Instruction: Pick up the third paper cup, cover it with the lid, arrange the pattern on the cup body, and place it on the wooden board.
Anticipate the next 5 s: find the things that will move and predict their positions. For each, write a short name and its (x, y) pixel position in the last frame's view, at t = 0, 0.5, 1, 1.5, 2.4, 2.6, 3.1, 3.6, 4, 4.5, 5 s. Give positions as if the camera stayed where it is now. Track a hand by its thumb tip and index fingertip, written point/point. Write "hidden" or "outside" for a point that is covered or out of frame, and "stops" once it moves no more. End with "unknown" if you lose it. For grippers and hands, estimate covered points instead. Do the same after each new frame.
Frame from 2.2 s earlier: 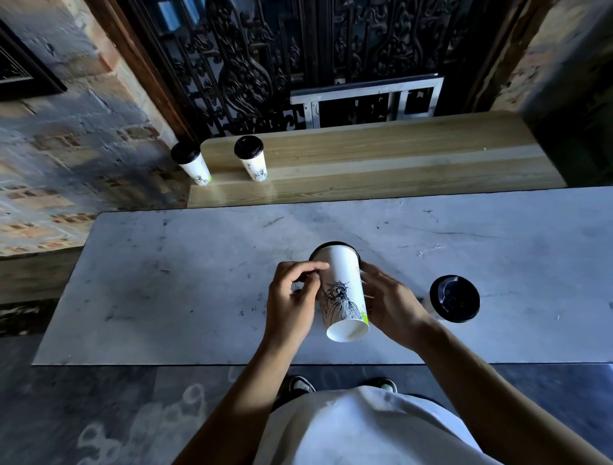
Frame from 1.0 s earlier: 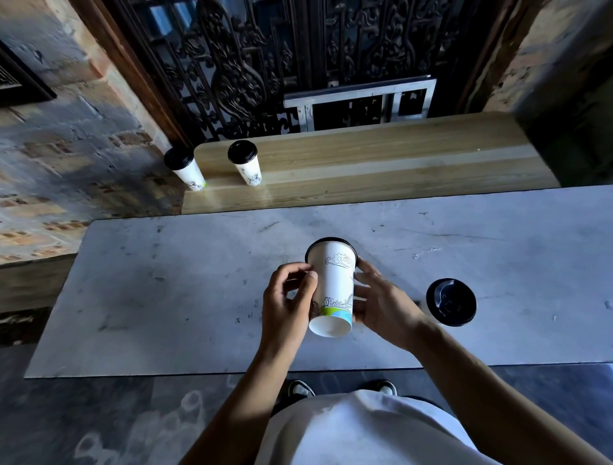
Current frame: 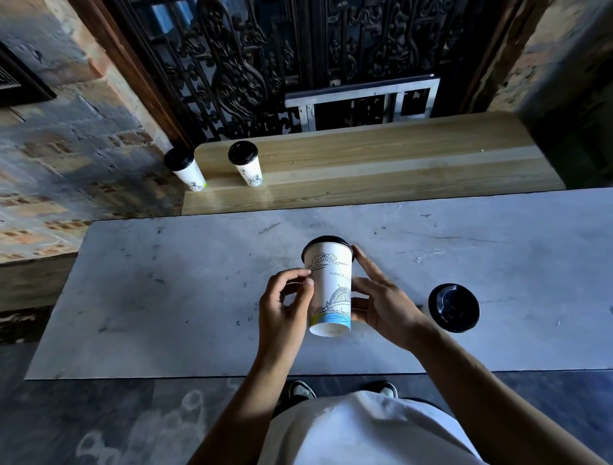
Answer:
white printed paper cup with black lid: (329, 286) (335, 290) (334, 291) (334, 287) (337, 292) (334, 293) (329, 292) (334, 294) (337, 290) (317, 226) (313, 168)
left hand: (307, 282)/(308, 274) (304, 294)/(317, 279) (310, 287)/(314, 283) (308, 288)/(312, 275) (306, 301)/(316, 280) (309, 294)/(312, 287) (309, 299)/(311, 290) (310, 301)/(313, 282) (327, 304)/(320, 280) (315, 253)/(297, 230) (309, 193)/(305, 176)
right hand: (352, 279)/(354, 249) (353, 275)/(344, 262) (360, 283)/(347, 263) (358, 281)/(353, 254) (352, 283)/(344, 260) (358, 282)/(347, 257) (348, 296)/(342, 267) (348, 295)/(333, 289) (349, 289)/(337, 290) (319, 242)/(323, 221) (316, 188)/(323, 176)

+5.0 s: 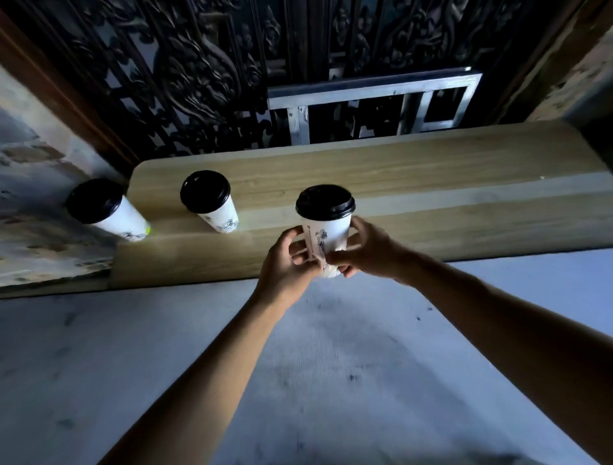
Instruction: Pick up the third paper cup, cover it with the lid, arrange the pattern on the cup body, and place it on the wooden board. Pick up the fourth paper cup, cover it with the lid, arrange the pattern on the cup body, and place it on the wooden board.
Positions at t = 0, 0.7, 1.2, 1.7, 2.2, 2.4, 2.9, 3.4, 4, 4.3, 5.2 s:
white printed paper cup with black lid: (326, 228) (322, 185) stops
left hand: (317, 263)/(309, 232) (325, 214)/(308, 189) (309, 230)/(294, 203) (324, 262)/(312, 238) (410, 395)/(407, 354) outside/(459, 446) outside outside outside outside outside
right hand: (329, 257)/(336, 230) (323, 214)/(328, 181) (335, 223)/(344, 184) (360, 259)/(374, 217) (517, 362)/(500, 309) outside/(610, 424) outside outside outside outside outside

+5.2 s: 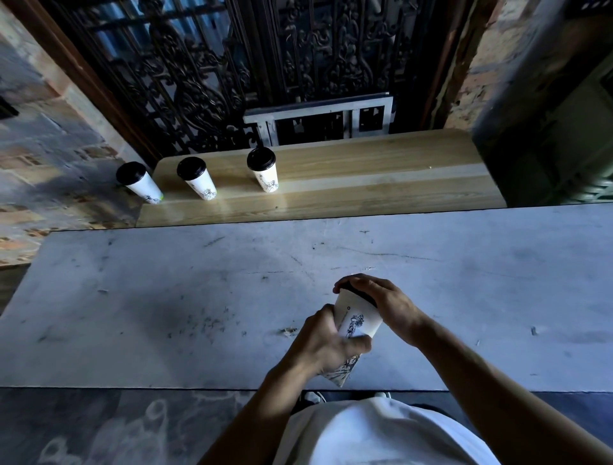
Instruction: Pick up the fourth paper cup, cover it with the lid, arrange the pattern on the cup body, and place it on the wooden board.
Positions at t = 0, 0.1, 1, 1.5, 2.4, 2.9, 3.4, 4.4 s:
white printed paper cup with black lid: (352, 328) (354, 326) (350, 312) (355, 315) (353, 316) stops
left hand: (369, 342)/(350, 324) (369, 339)/(350, 320) (334, 281)/(333, 270) (334, 290)/(336, 281) (320, 297)/(325, 271) (328, 292)/(331, 284) (324, 299)/(331, 290) (323, 307)/(333, 297)
right hand: (355, 277)/(338, 288) (356, 277)/(338, 288) (372, 281)/(350, 287) (372, 287)/(355, 289) (373, 292)/(360, 279) (377, 297)/(362, 273) (364, 300)/(352, 285) (369, 292)/(355, 286)

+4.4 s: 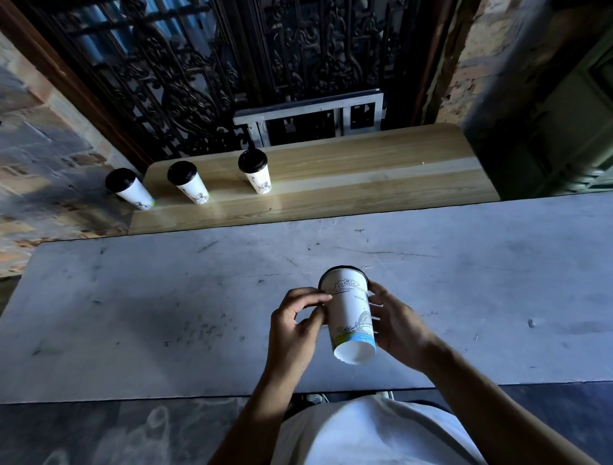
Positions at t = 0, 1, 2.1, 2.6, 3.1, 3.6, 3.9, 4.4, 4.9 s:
white printed paper cup with black lid: (349, 314) (348, 312) (344, 309) (342, 307) (344, 303) (343, 300) (343, 298) (333, 244) (323, 171)
left hand: (320, 311)/(330, 300) (320, 312)/(331, 296) (318, 310)/(324, 295) (327, 305)/(323, 300) (325, 308)/(324, 297) (329, 305)/(326, 297) (329, 303)/(328, 293) (332, 257)/(319, 238) (317, 193)/(316, 174)
right hand: (366, 293)/(351, 287) (366, 293)/(351, 284) (363, 301)/(346, 307) (363, 305)/(346, 304) (358, 300)/(344, 302) (360, 300)/(347, 289) (360, 301)/(345, 291) (341, 254)/(342, 225) (324, 189)/(326, 176)

